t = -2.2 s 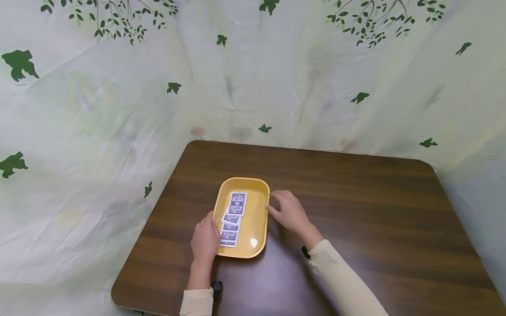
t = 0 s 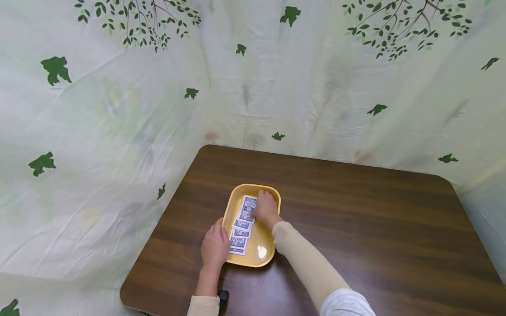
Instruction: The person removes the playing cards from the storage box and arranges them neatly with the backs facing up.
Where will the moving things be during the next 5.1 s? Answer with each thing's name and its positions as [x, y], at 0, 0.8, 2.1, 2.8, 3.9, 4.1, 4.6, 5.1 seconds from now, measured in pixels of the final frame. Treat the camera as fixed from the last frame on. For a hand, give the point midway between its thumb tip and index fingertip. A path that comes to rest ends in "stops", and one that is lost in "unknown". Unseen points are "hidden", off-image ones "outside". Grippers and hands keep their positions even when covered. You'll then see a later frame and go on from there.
blue-backed playing card: [249, 208] [251, 199] [297, 202] [295, 211] stops
right hand: [247, 205] [251, 188] [298, 192] [294, 199] stops

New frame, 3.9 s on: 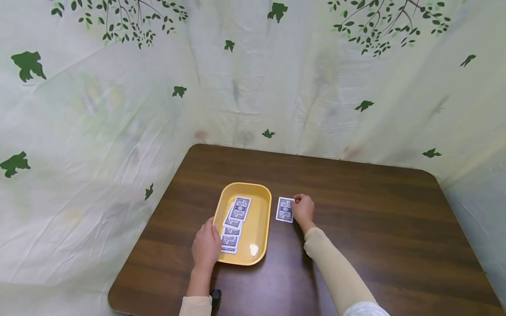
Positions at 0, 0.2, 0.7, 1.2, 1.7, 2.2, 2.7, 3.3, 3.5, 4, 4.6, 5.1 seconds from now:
blue-backed playing card: [240, 208] [240, 208] [240, 208] [240, 208] [240, 208] [240, 208] [240, 208] [240, 208] [238, 207] [239, 208] [238, 203] [244, 198]
right hand: [286, 200] [286, 201] [287, 200] [287, 198] [280, 191] [257, 185] [241, 196] [236, 204] [236, 206] [237, 206] [238, 197] [243, 186]

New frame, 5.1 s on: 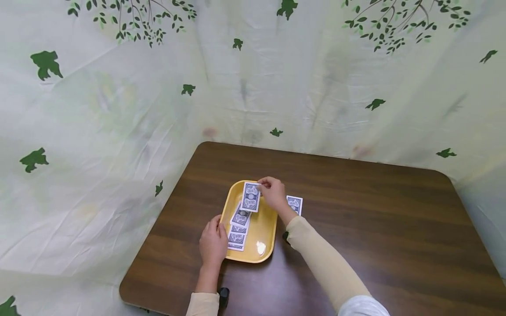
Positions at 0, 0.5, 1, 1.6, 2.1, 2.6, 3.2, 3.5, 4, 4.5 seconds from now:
blue-backed playing card: [251, 197] [278, 194] [298, 200] [311, 207] [312, 211] stops
right hand: [251, 185] [278, 180] [299, 187] [312, 194] [313, 198] [311, 199] [310, 201] [311, 201] [305, 195] [280, 190]

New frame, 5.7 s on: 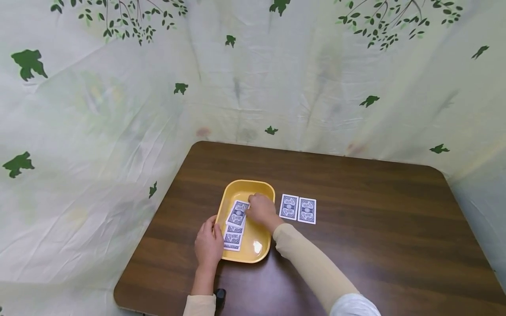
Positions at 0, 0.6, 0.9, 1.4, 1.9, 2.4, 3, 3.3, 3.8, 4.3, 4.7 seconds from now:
blue-backed playing card: [238, 213] [238, 212] [239, 212] [239, 207] [238, 204] [246, 200] [271, 198] [281, 196] [296, 198] [316, 204] [327, 209]
right hand: [241, 208] [239, 211] [239, 209] [241, 199] [239, 195] [246, 189] [271, 184] [282, 182] [298, 184] [317, 191] [329, 197]

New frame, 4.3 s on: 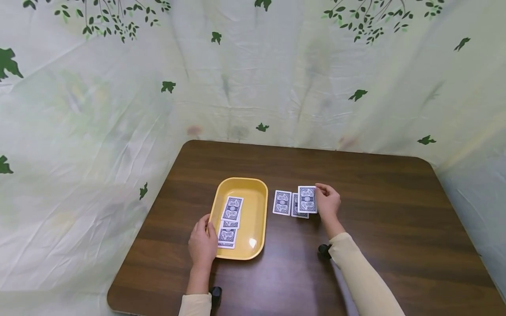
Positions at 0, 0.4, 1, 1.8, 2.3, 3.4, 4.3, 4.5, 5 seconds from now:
blue-backed playing card: [308, 199] [319, 203] [320, 206] stops
right hand: [309, 186] [320, 192] [321, 196] [320, 199] [320, 200] [322, 197] [291, 183] [278, 183] [250, 192]

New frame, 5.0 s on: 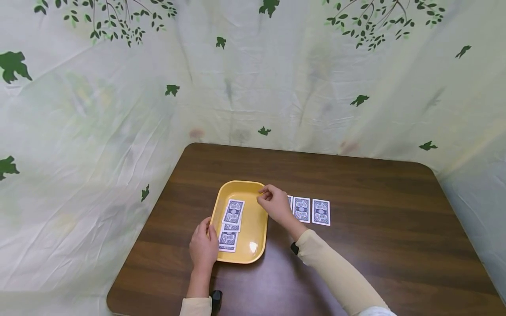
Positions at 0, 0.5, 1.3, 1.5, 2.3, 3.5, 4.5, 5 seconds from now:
blue-backed playing card: [233, 212] [233, 212] [233, 212] [233, 212] [233, 211] [234, 203] [255, 200] [279, 197]
right hand: [252, 195] [238, 208] [233, 209] [233, 209] [232, 209] [235, 196] [258, 191] [281, 188]

